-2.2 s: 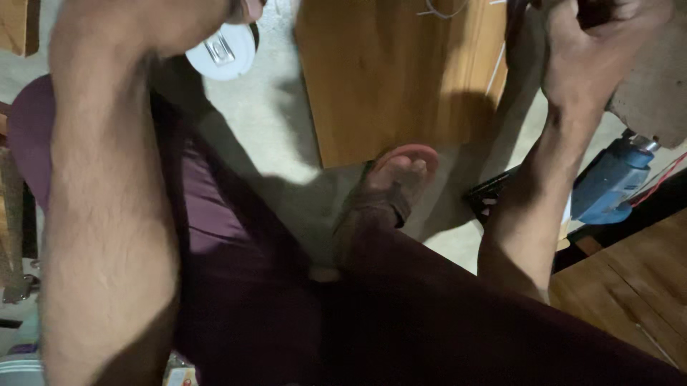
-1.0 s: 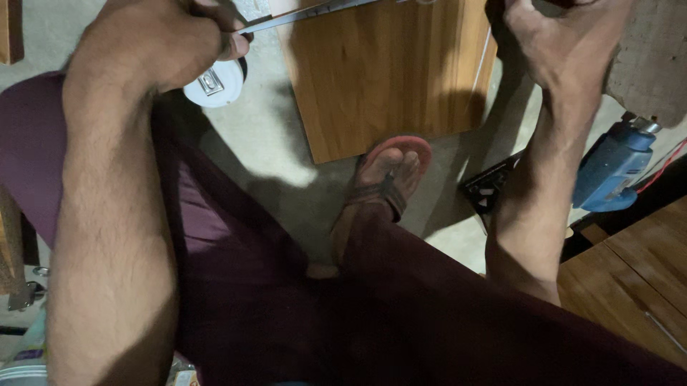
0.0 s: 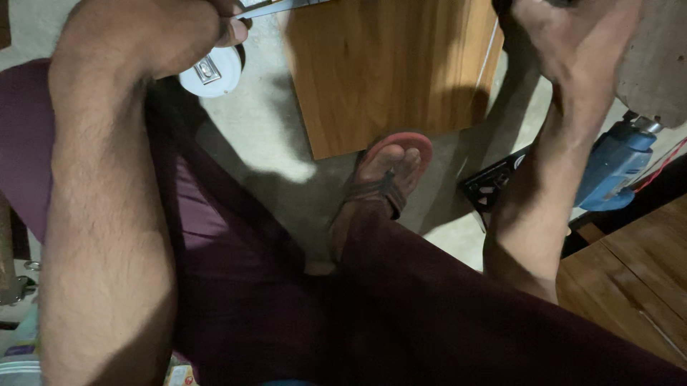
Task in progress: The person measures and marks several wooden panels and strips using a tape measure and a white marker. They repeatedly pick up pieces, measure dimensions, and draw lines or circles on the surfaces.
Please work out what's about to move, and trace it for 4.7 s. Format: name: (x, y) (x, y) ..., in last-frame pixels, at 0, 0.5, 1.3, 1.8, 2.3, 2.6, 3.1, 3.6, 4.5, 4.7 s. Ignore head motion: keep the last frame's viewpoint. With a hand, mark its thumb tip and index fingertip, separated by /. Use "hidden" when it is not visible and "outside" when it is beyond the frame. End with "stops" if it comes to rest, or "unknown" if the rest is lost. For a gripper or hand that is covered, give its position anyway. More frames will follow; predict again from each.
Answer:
white tape measure: (209, 71) (214, 80) (233, 112) (236, 116) (237, 119) (239, 121) (236, 117) (254, 125) (239, 80) (239, 80)
white marker: hidden hidden (435, 42) (406, 38) (402, 41) (404, 49) (402, 46) (478, 84) (497, 34) (479, 50)
wooden panel with white circle marking: (392, 54) (392, 54) (392, 54) (392, 54) (392, 54) (392, 54) (392, 54) (392, 54) (386, 17) (366, 14)
left hand: (206, 24)/(223, 28) (212, 28)/(218, 44) (249, 76)/(243, 70) (253, 79)/(240, 78) (257, 80)/(245, 80) (259, 78)/(242, 81) (257, 76)/(243, 77) (267, 99)/(241, 51) outside outside
right hand: (541, 1)/outside outside/(539, 8) (454, 44)/(442, 30) (428, 54)/(418, 38) (424, 55)/(414, 38) (426, 58)/(414, 39) (426, 60)/(415, 44) (477, 79)/(478, 70) (461, 72)/(500, 37) (448, 78)/(489, 43)

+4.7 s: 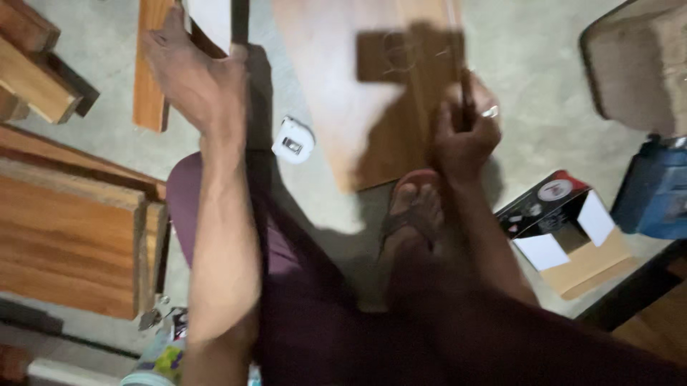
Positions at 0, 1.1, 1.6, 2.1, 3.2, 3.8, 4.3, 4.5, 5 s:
white marker: (467, 79) (403, 148) (403, 146) (405, 144) (406, 145) (404, 146) (404, 146) (405, 146) (421, 43)
wooden panel with white circle marking: (376, 70) (401, 31) stops
pale wooden strip: (209, 21) (377, 39) (376, 39) (378, 37) (379, 37) (381, 40) (381, 39) (382, 38) (388, 34)
left hand: (236, 39)/(185, 11) (366, 35)/outside (363, 36)/outside (364, 33)/outside (366, 33)/outside (366, 33)/outside (366, 33)/outside (367, 31)/outside (372, 28)/outside
right hand: (448, 102)/(473, 73) (380, 144)/(416, 96) (378, 141)/(417, 95) (381, 139)/(418, 91) (383, 135)/(419, 92) (380, 139)/(417, 95) (380, 138)/(418, 93) (380, 137)/(420, 90) (426, 48)/(423, 40)

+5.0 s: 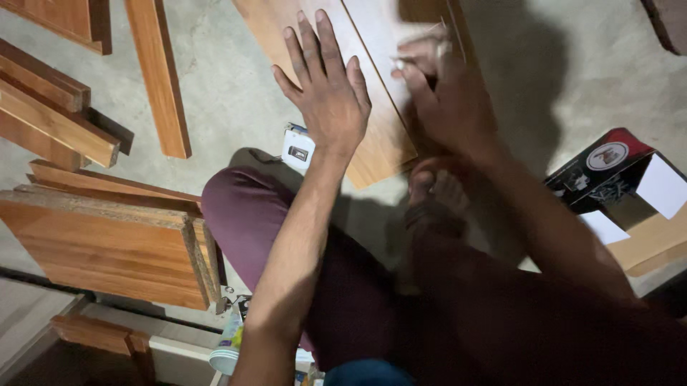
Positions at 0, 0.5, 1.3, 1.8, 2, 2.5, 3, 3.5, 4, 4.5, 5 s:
white marker: (401, 64) (365, 23) (390, 62) (406, 95) (412, 107) (412, 126) (392, 111) (462, 107) (446, 141) (424, 175) (401, 189)
wooden panel with white circle marking: (370, 48) (370, 48) (370, 48) (370, 48) (370, 48) (386, 51) (376, 33) (344, 41) (304, 11) outside outside
pale wooden strip: (363, 66) (367, 69) (369, 65) (378, 73) (377, 70) (298, 26) (235, 44) (167, 2) stops
left hand: (350, 59)/(318, 17) (352, 61)/(321, 17) (354, 58)/(320, 18) (359, 60)/(328, 21) (361, 56)/(328, 18) (305, 58)/(231, 19) (245, 42)/(203, 19) (270, 63)/(206, 55) (165, 32)/(175, 33) outside outside
right hand: (407, 70)/(404, 60) (364, 25)/(370, 21) (389, 74)/(402, 67) (404, 107)/(413, 100) (411, 117)/(420, 109) (390, 165)/(405, 125) (381, 165)/(382, 116) (405, 159)/(438, 93) (400, 169)/(440, 130) (390, 192)/(418, 158) (379, 197)/(391, 170)

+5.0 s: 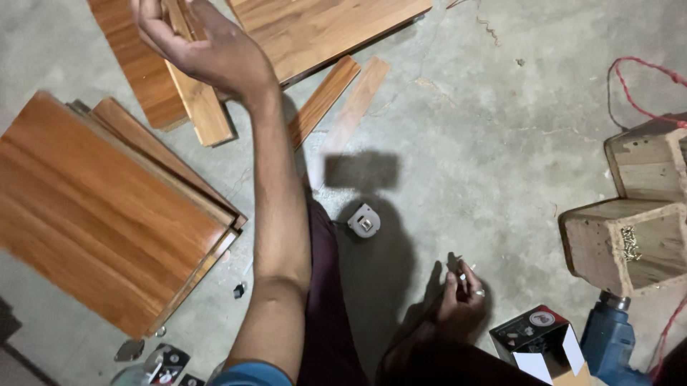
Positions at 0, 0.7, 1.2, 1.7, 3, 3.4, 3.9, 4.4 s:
white marker: (466, 274) (455, 262) (448, 261) (428, 267) (425, 256) (427, 259) (431, 255) (433, 256)
glossy reddish-brown wooden panel: (99, 212) (99, 212) (99, 212) (99, 212) (123, 210) (123, 210) (122, 201) (120, 210)
left hand: (204, 3)/outside (357, 199)/(346, 186) (335, 272)/(326, 249) (338, 276)/(324, 254) (152, 280)/(124, 301) (116, 287)/(115, 310) (133, 279)/(137, 305) (128, 291)/(132, 278)
right hand: (447, 273)/(465, 261) (448, 255)/(454, 249) (432, 256)/(431, 252) (416, 264)/(416, 253) (412, 256)/(414, 244) (412, 254)/(416, 244) (425, 255)/(421, 242) (429, 254)/(423, 241)

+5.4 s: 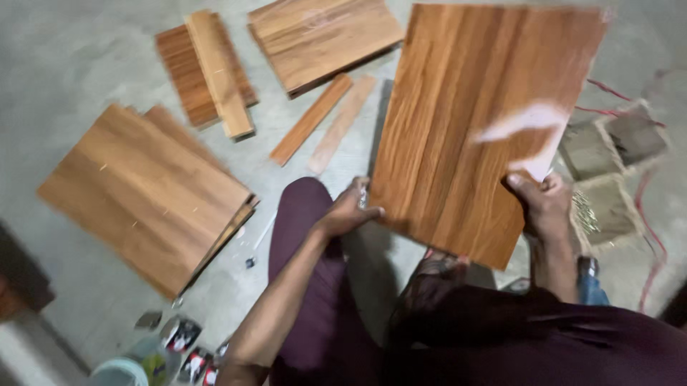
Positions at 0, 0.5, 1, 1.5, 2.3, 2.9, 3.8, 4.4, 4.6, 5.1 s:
white marker: hidden hidden hidden (544, 171) (394, 195) (441, 200) (503, 260) (481, 219) (462, 229) (417, 255)
glossy reddish-brown wooden panel: (483, 129) (463, 174) (450, 184) (458, 193) (429, 190) (429, 192) (432, 195) (433, 168) (438, 169) (434, 165)
left hand: (379, 208)/(366, 176) (388, 162)/(366, 136) (376, 138)/(379, 129) (401, 202)/(402, 204) (397, 222)/(396, 212) (402, 221)/(396, 205) (402, 199)/(401, 202) (404, 182)/(402, 191) (404, 208)/(391, 220) (241, 209)/(241, 207)
right hand: (507, 181)/(505, 172) (501, 197)/(508, 176) (491, 206)/(495, 185) (533, 170)/(530, 165) (391, 198)/(393, 194) (439, 200)/(433, 195) (474, 252)/(504, 244) (461, 239)/(478, 203) (460, 243)/(477, 209) (405, 259)/(410, 241)

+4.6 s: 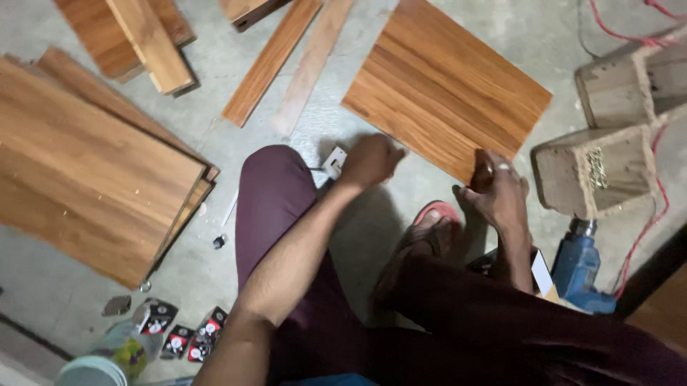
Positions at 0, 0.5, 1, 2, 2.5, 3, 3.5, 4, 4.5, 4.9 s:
white marker: (472, 174) (417, 204) (414, 211) (433, 209) hidden hidden hidden hidden hidden hidden
light brown wooden panel with specks: (81, 172) (81, 172) (77, 168) (43, 164) (162, 86) (383, 159) (405, 166) (411, 114) (428, 140) (451, 145)
left hand: (404, 150)/(389, 163) (201, 166)/(201, 162) (102, 260)/(79, 282) (43, 268)/(37, 247) (109, 313)/(100, 257) (243, 279)/(263, 252) (266, 262)/(289, 236) (335, 183)/(343, 173) (375, 209)/(378, 198) (420, 234)/(421, 238)
right hand: (466, 188)/(491, 150) (402, 208)/(410, 188) (399, 218)/(402, 198) (417, 212)/(425, 195) (459, 191)/(452, 175) (665, 136)/(624, 102) (608, 150)/(575, 125) (489, 218)/(469, 199) (537, 235)/(517, 219) (493, 231)/(487, 222)

